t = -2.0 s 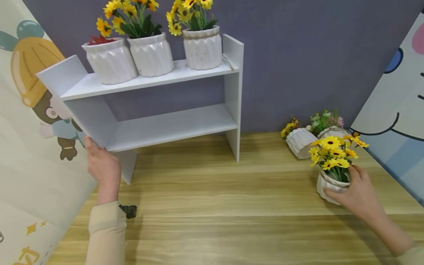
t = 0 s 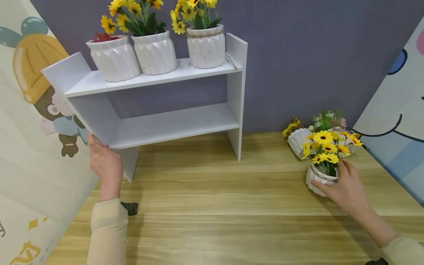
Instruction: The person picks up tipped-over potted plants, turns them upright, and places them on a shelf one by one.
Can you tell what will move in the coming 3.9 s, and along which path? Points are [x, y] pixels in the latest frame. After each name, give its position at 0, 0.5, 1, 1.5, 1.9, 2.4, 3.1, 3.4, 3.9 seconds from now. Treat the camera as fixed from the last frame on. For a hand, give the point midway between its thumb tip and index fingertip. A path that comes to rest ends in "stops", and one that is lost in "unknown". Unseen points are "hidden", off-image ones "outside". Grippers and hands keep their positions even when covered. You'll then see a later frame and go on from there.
white pot of yellow sunflowers: [323, 172] [313, 168] [297, 162] [277, 155] [263, 150] [243, 149] [223, 144] [205, 134] [184, 126]
right hand: [331, 172] [320, 168] [302, 164] [281, 156] [267, 152] [247, 151] [225, 146] [209, 137] [187, 127]

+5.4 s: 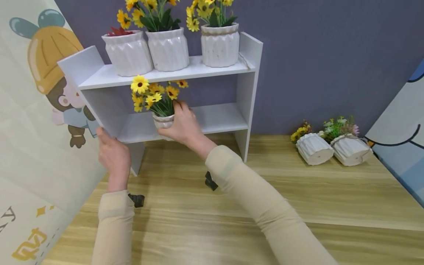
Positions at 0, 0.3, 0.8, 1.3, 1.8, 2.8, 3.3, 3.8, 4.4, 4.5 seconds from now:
white pot of yellow sunflowers: [163, 113] [157, 111] [148, 110] [146, 109] [147, 109] stops
right hand: [166, 114] [159, 114] [150, 111] [148, 108] [151, 107] [178, 119] [198, 122] [221, 131] [252, 142] [257, 143]

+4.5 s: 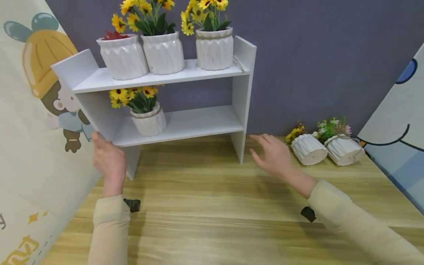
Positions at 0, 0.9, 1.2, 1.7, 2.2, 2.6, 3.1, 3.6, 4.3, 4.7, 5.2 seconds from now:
left hand: [100, 136] [100, 136] [101, 136] [100, 136] [100, 136] [100, 136] [99, 136] [97, 126] [99, 128] stops
right hand: [252, 144] [286, 142] [293, 141] [298, 140] [299, 143] [301, 145] [303, 146] [306, 148] [302, 150] [305, 149] [310, 151]

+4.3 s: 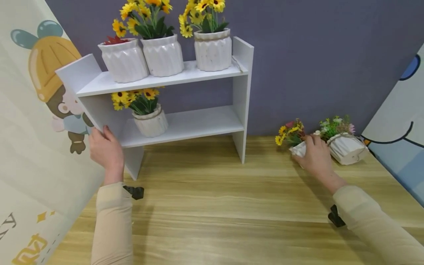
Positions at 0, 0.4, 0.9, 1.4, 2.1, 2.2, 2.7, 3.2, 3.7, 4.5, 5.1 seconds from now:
white pot of yellow and red flowers: [300, 147] [300, 148] [306, 150] [310, 153] [312, 156] [312, 156] [311, 156] [309, 155] [297, 153] [272, 149] [247, 145]
right hand: [304, 149] [307, 149] [312, 151] [317, 153] [322, 157] [322, 157] [321, 159] [317, 157] [305, 155] [279, 151] [252, 148]

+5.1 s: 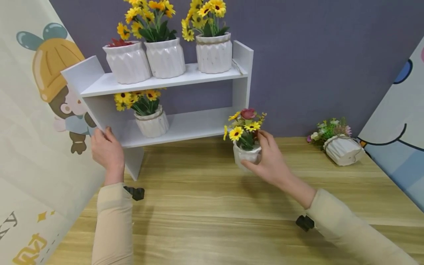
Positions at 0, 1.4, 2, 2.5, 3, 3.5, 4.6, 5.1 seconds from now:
white pot of yellow and red flowers: [246, 144] [198, 119] [186, 114] [182, 112] stops
right hand: [252, 148] [200, 120] [188, 113] [184, 109] [181, 108] [183, 107] [211, 122] [245, 124]

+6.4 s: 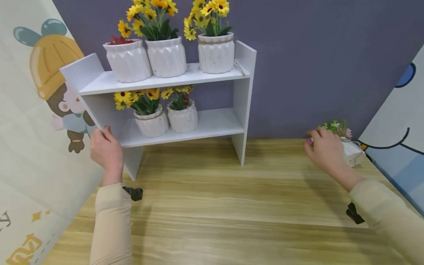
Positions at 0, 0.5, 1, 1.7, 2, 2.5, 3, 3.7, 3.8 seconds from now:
white pot of greenery with pink and white flowers: [342, 146] [342, 146] [339, 145] [338, 145] [338, 145] [337, 145] [337, 145] [334, 146] [333, 146]
right hand: [311, 138] [329, 139] [334, 140] [340, 145] [337, 147] [335, 147] [334, 148] [337, 152] [336, 152]

